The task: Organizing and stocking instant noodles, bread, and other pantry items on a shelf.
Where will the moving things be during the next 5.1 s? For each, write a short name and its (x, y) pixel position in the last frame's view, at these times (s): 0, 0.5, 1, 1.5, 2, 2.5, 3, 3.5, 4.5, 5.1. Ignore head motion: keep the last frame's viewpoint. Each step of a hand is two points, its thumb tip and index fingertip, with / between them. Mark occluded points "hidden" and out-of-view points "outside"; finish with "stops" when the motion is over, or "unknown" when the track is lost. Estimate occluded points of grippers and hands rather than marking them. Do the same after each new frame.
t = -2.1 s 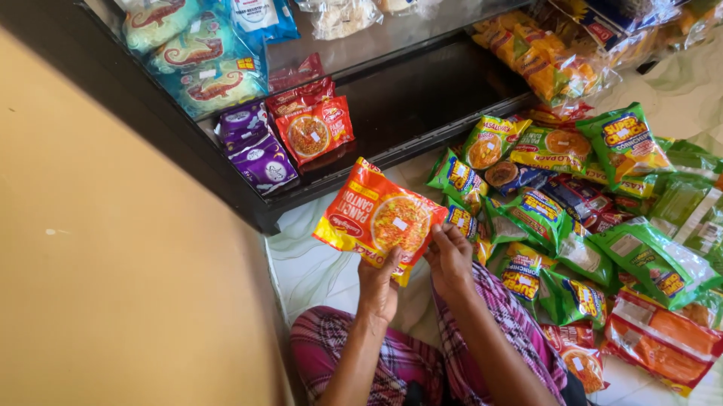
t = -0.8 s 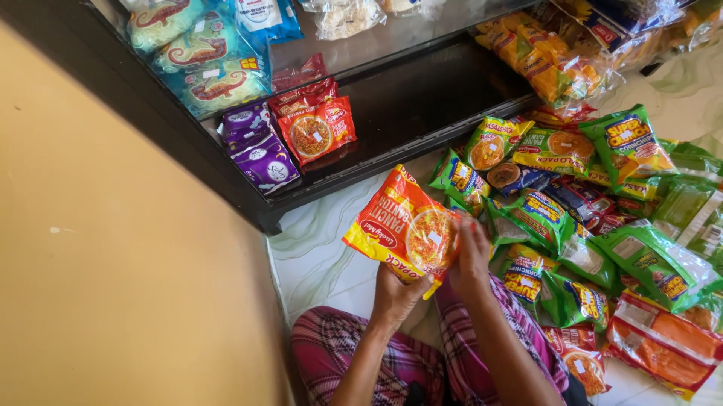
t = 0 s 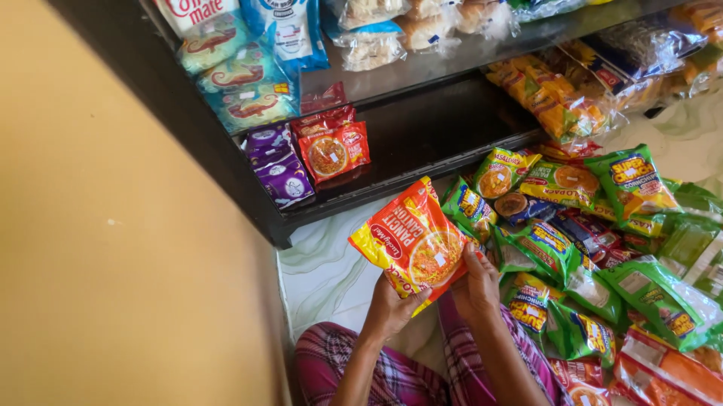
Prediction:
red and yellow Pancit Canton noodle pack: (412, 242) (408, 242) (406, 240) (408, 241) (413, 247) (410, 251) (414, 252) (417, 254) (437, 272) (438, 242)
left hand: (431, 289)/(423, 264) (431, 289)/(425, 265) (427, 285)/(419, 259) (428, 291)/(419, 262) (433, 299)/(424, 265) (429, 300)/(423, 265) (433, 303)/(428, 271) (436, 306)/(430, 270) (432, 327)/(435, 279) (408, 275)/(411, 267)
right hand: (471, 244)/(457, 243) (477, 240)/(451, 237) (461, 245)/(448, 246) (469, 245)/(458, 244) (475, 243)/(464, 246) (473, 244)/(464, 249) (482, 240)/(477, 235) (484, 239)/(480, 234) (489, 244)/(452, 242) (464, 255)/(460, 239)

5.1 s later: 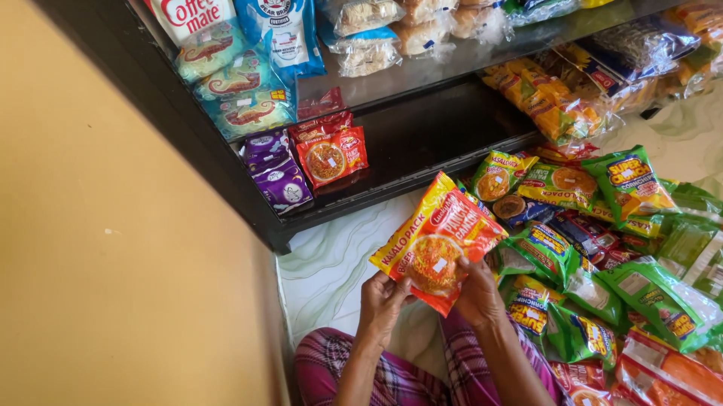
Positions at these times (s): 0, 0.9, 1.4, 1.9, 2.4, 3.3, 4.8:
red and yellow Pancit Canton noodle pack: (438, 245) (427, 265) (430, 259) (429, 260) (427, 260) (418, 264) (381, 138)
left hand: (409, 278)/(411, 270) (378, 265)/(389, 276) (392, 273)/(394, 270) (386, 272)/(391, 270) (384, 272)/(390, 271) (371, 268)/(380, 271) (346, 148)/(345, 153)
right hand: (465, 259)/(460, 242) (476, 256)/(461, 246) (470, 255)/(462, 242) (469, 257)/(461, 245) (470, 254)/(460, 246) (469, 250)/(462, 251) (414, 130)/(413, 133)

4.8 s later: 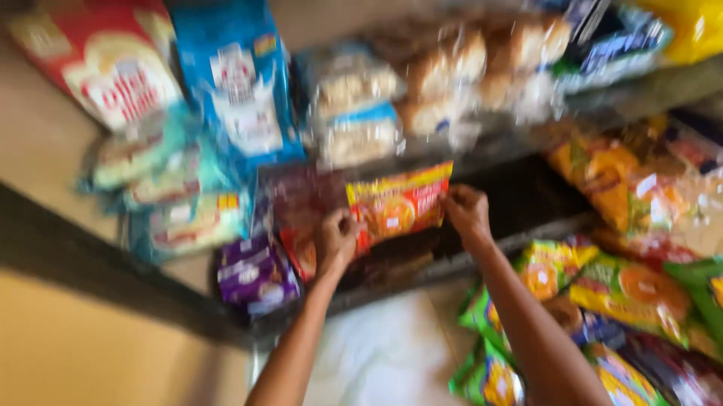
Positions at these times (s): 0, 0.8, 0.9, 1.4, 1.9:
red and yellow Pancit Canton noodle pack: (399, 205) (406, 165) (409, 165) (383, 175) (373, 169)
left hand: (354, 218)/(353, 224) (364, 172)/(364, 171) (364, 172)/(367, 172) (361, 179)/(349, 173) (378, 198)/(357, 179)
right hand: (441, 196)/(440, 197) (449, 149)/(450, 163) (449, 152)/(449, 164) (408, 182)/(406, 180) (390, 187)/(396, 167)

